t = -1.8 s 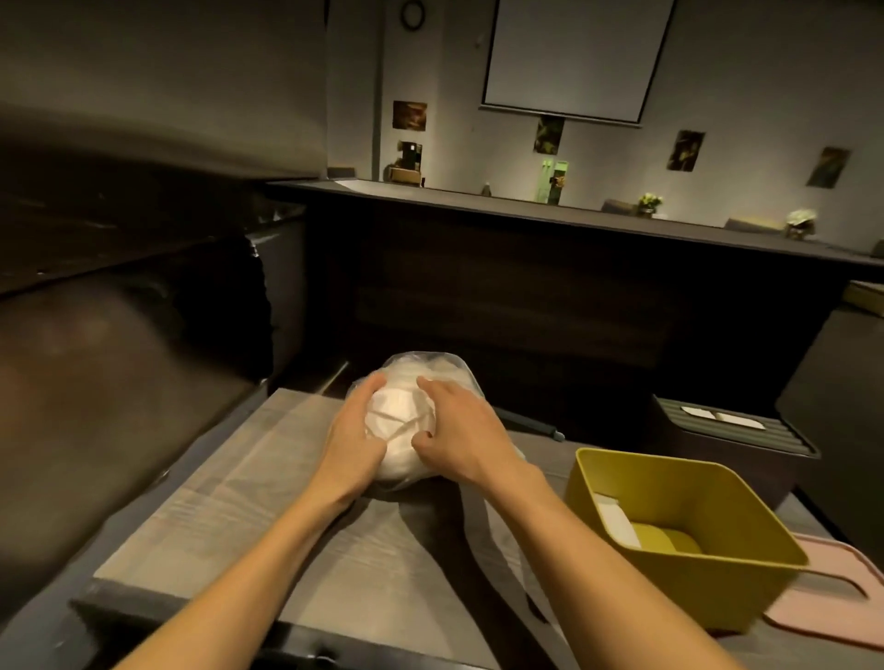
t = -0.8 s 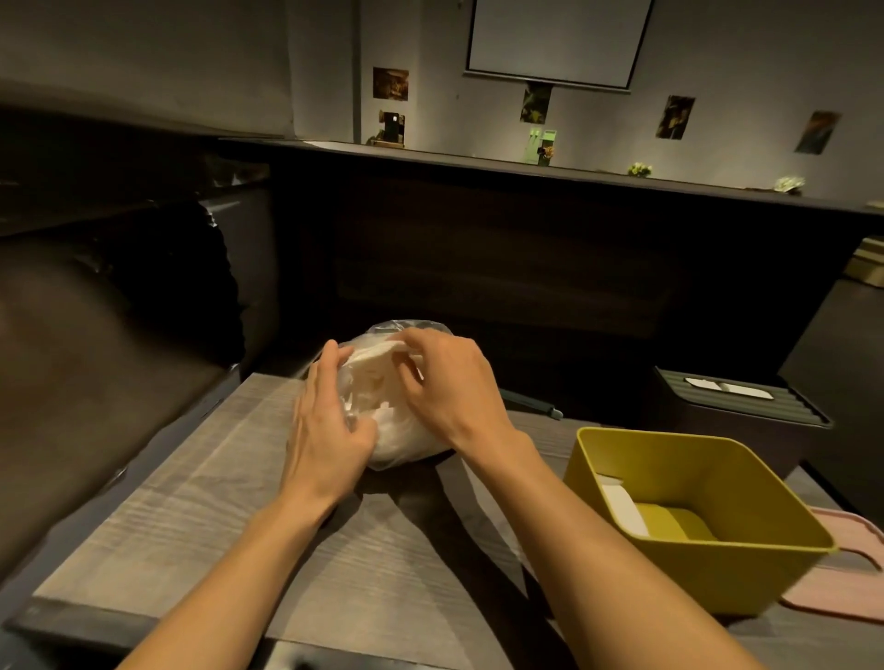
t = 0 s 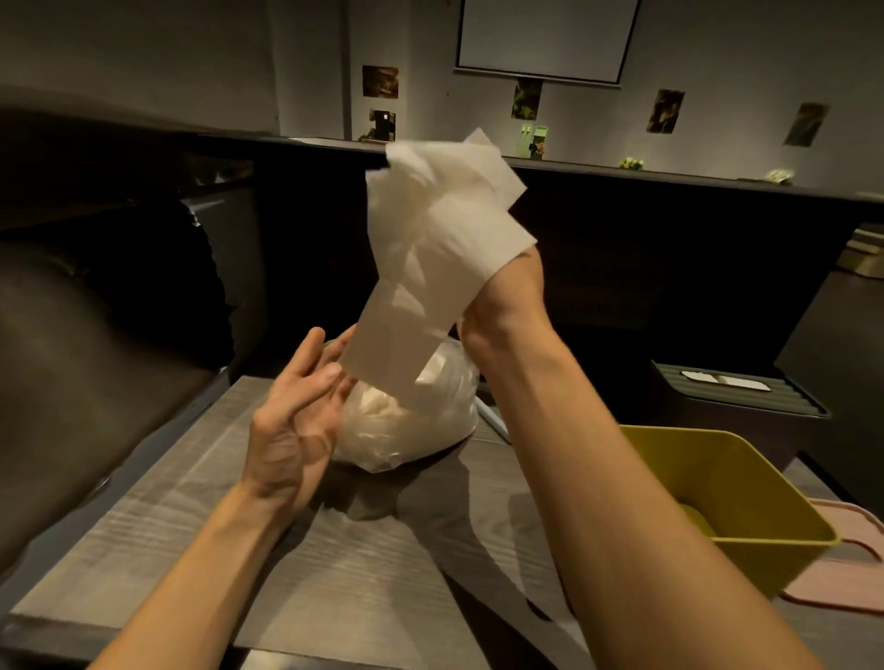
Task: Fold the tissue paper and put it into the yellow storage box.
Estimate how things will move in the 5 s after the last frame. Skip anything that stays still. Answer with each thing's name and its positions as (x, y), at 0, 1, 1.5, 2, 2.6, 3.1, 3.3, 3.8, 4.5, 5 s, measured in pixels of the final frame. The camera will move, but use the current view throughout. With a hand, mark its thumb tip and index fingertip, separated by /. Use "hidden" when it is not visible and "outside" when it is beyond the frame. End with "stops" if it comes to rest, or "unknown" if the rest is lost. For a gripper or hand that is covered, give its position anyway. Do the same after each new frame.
stack of white tissues: (435, 249) (377, 412) (379, 385) (375, 395) (376, 405) (386, 442) (385, 404) (375, 400) stops
left hand: (341, 375)/(330, 330) (362, 378)/(376, 365) (352, 374)/(367, 359) (364, 382)/(397, 368) (378, 386)/(392, 369) (394, 422)/(406, 393) (378, 394)/(380, 368) (355, 368)/(379, 358) (383, 390)/(375, 360) (347, 373)/(371, 361)
right hand: (467, 220)/(455, 210) (391, 360)/(411, 321) (427, 332)/(437, 307) (386, 331)/(406, 281) (397, 376)/(405, 328) (378, 377)/(366, 352) (431, 333)/(430, 311) (421, 336)/(416, 329) (420, 373)/(423, 331) (405, 365)/(398, 354)

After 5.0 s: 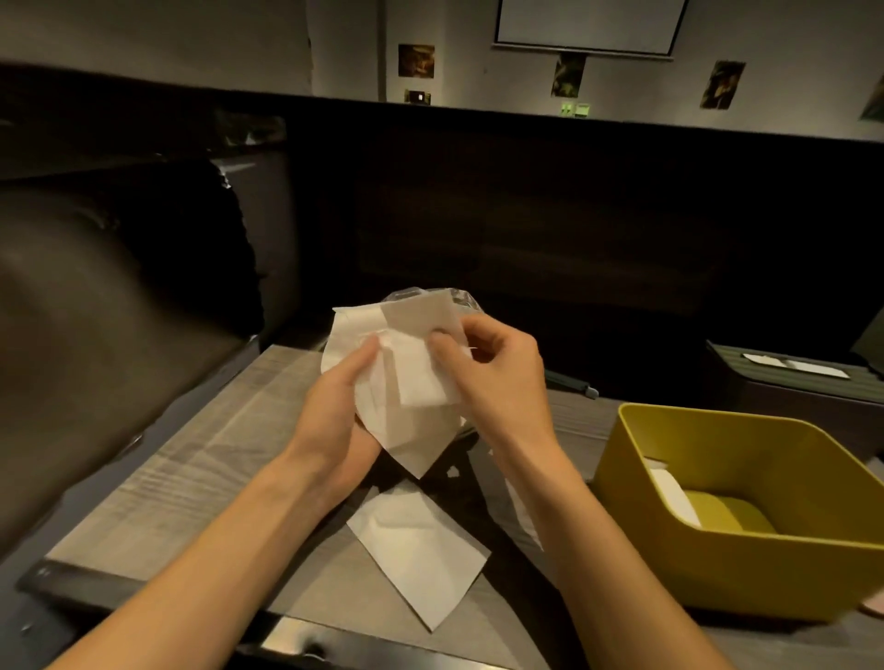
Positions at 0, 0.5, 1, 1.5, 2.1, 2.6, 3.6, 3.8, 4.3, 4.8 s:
stack of white tissues: (401, 373) (342, 346) (353, 356) (397, 389) (427, 393) (411, 395) (361, 347) (348, 344) (408, 356) (394, 366)
single white tissue: (418, 550) (418, 550) (396, 547) hidden hidden hidden hidden hidden hidden hidden
left hand: (375, 338)/(400, 328) (348, 330)/(353, 309) (361, 344)/(372, 329) (399, 342)/(417, 332) (438, 400)/(445, 364) (381, 333)/(427, 330) (351, 328)/(362, 298) (335, 325)/(351, 299) (377, 341)/(385, 309) (376, 343)/(370, 301)
right hand: (436, 332)/(429, 320) (389, 400)/(399, 398) (394, 481)/(388, 479) (413, 348)/(416, 288) (469, 300)/(512, 244) (426, 337)/(444, 266) (398, 376)/(402, 315) (414, 362)/(411, 325) (453, 292)/(462, 238) (391, 392)/(434, 301)

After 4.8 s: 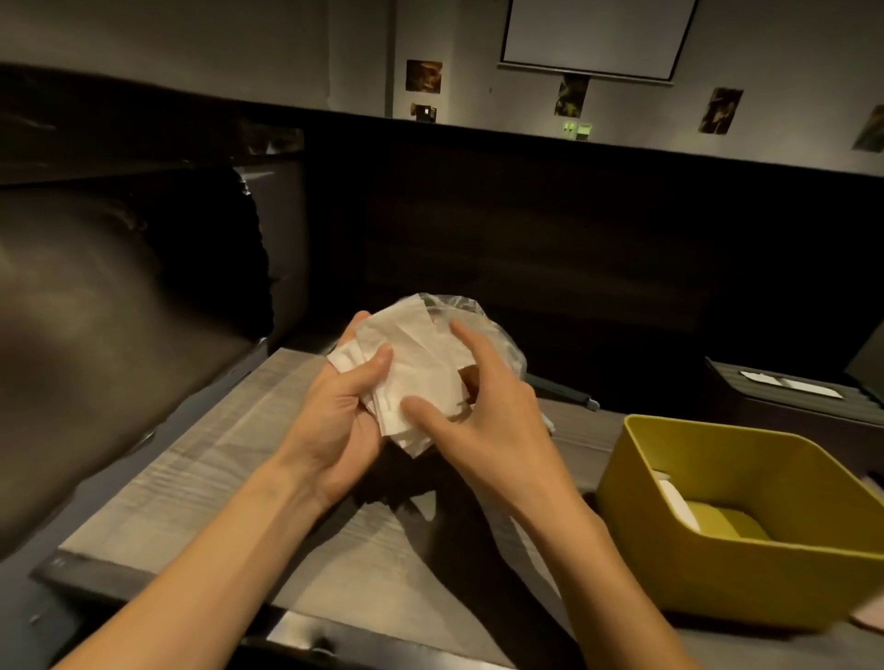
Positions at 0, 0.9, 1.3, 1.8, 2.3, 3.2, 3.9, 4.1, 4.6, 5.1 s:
stack of white tissues: (407, 373) (466, 519) (466, 507) (478, 499) (471, 490) (784, 474) (717, 501) (708, 501) (712, 503) (698, 494)
clear plastic bag of tissues: (463, 345) (463, 345) (463, 345) (463, 345) (463, 345) (463, 345) (463, 345) (463, 345) (463, 345) (440, 380)
left hand: (391, 350)/(385, 310) (434, 528)/(422, 405) (421, 506)/(418, 394) (457, 502)/(422, 393) (431, 487)/(419, 412) (714, 399)/(739, 344) (694, 483)/(705, 445) (701, 474)/(691, 457) (681, 481)/(681, 473) (453, 333)/(466, 327)
right hand: (405, 398)/(448, 311) (450, 529)/(499, 414) (465, 520)/(502, 417) (476, 498)/(526, 406) (502, 485)/(492, 452) (780, 482)/(770, 430) (718, 511)/(673, 492) (724, 512)/(684, 492) (709, 498)/(696, 509) (497, 350)/(466, 335)

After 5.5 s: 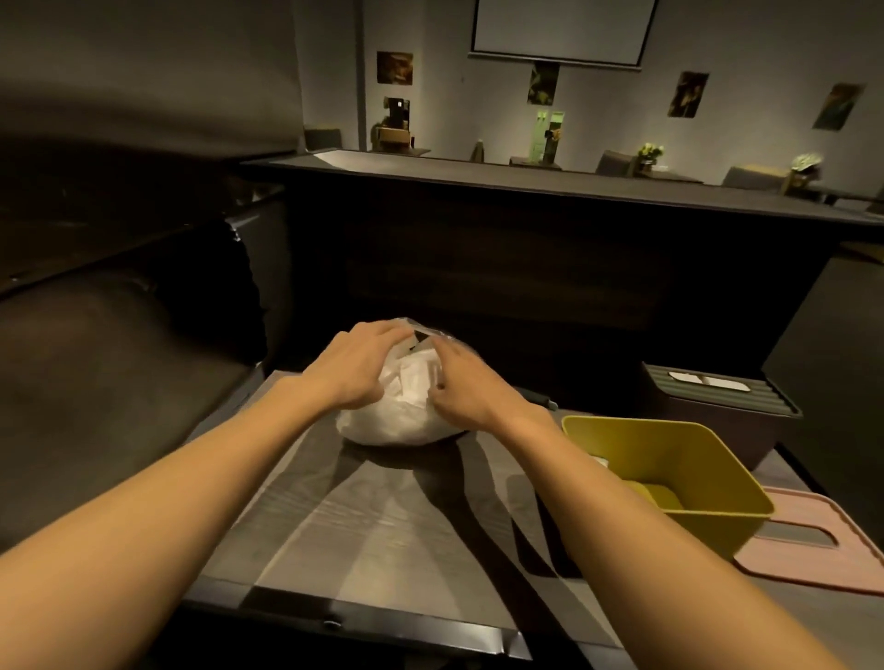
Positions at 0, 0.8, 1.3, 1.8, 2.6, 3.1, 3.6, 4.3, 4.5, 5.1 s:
stack of white tissues: hidden (417, 405) (457, 327) (425, 399) (426, 404) (407, 380) (330, 336) (366, 369) (359, 361) (351, 367)
clear plastic bag of tissues: (405, 387) (412, 402) stops
left hand: (369, 376)/(412, 323) (385, 416)/(403, 332) (397, 357)/(387, 341) (413, 389)/(428, 377) (420, 407)/(430, 375) (396, 365)/(412, 339) (329, 315)/(365, 312) (361, 347)/(371, 345) (357, 343)/(374, 341) (340, 351)/(367, 341)
right hand: (434, 387)/(433, 337) (436, 423)/(410, 377) (445, 333)/(466, 313) (428, 374)/(435, 358) (446, 365)/(451, 364) (418, 394)/(442, 348) (460, 374)/(449, 352) (420, 400)/(424, 369) (431, 392)/(428, 353) (425, 418)/(414, 354)

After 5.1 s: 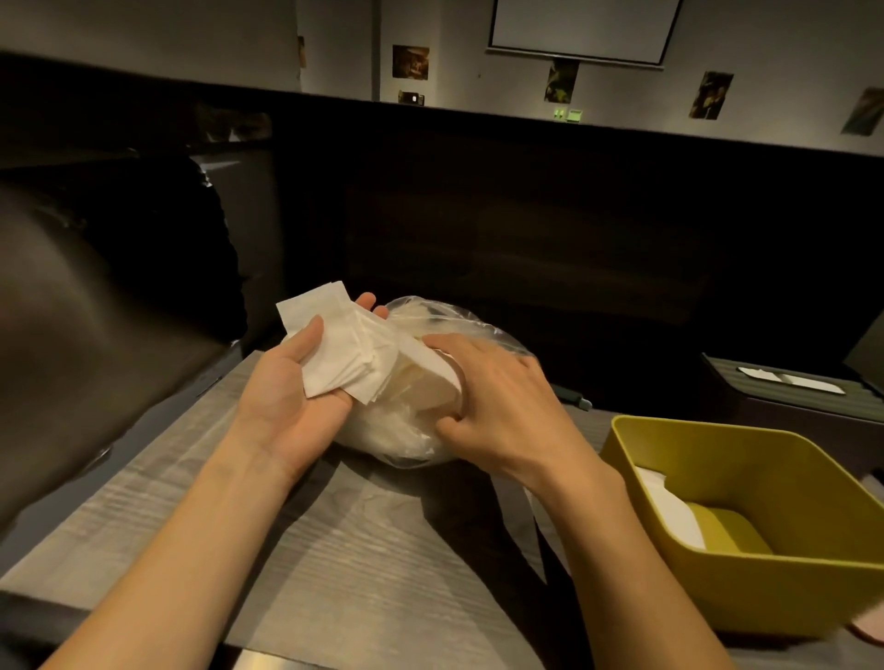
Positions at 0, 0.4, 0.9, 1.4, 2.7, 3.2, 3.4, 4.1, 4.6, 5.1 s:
stack of white tissues: (340, 344) (335, 347) (328, 332) (418, 343) (407, 344) (418, 346) (425, 354) (405, 358) (404, 353) (392, 353)
left hand: (327, 322)/(362, 312) (320, 324)/(356, 315) (309, 306)/(347, 297) (348, 310)/(414, 312) (390, 330)/(417, 324) (433, 384)/(425, 335) (440, 392)/(424, 339) (424, 367)/(415, 336) (421, 372)/(400, 328) (409, 364)/(403, 322)
right hand: (431, 412)/(421, 331) (423, 382)/(403, 377) (489, 304)/(480, 262) (451, 312)/(463, 290) (453, 321)/(448, 324) (485, 306)/(486, 299) (536, 276)/(530, 273) (471, 311)/(487, 272) (523, 285)/(498, 298) (461, 314)/(464, 299)

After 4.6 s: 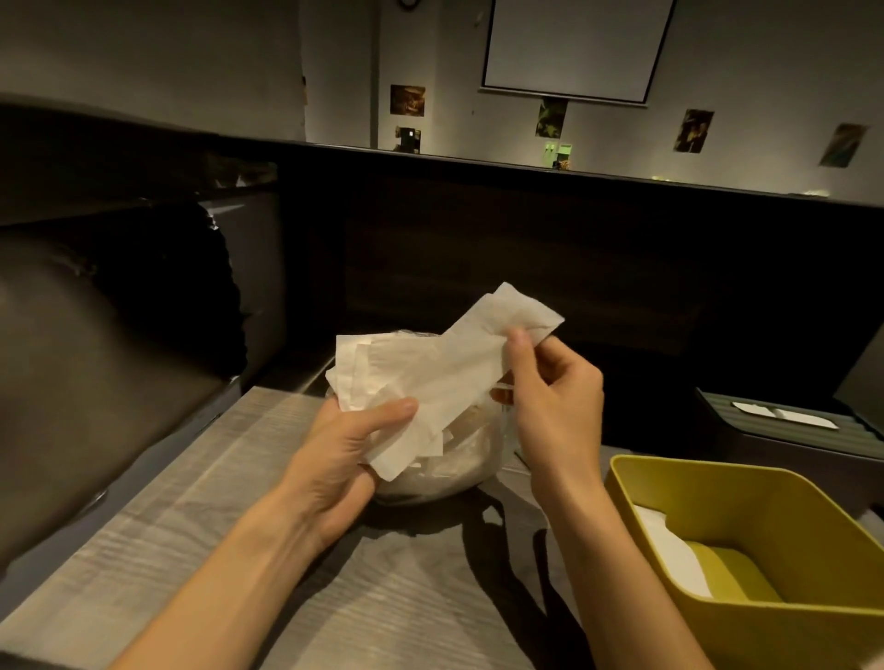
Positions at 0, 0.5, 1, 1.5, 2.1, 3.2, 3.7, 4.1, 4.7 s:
stack of white tissues: (403, 394) (392, 394) (406, 400) (436, 440) (415, 419) (405, 412) (402, 403) (390, 403) (407, 396)
left hand: (420, 412)/(400, 367) (409, 405)/(403, 362) (374, 359)/(414, 355) (458, 450)/(455, 398) (388, 367)/(439, 371) (412, 364)/(434, 369) (386, 355)/(431, 367) (365, 358)/(415, 367) (388, 353)/(426, 358)
right hand: (518, 327)/(495, 340) (460, 356)/(462, 340) (458, 353)/(454, 343) (429, 366)/(433, 360) (438, 359)/(436, 350) (454, 354)/(439, 352) (461, 352)/(441, 365) (574, 318)/(549, 315) (426, 390)/(444, 345)

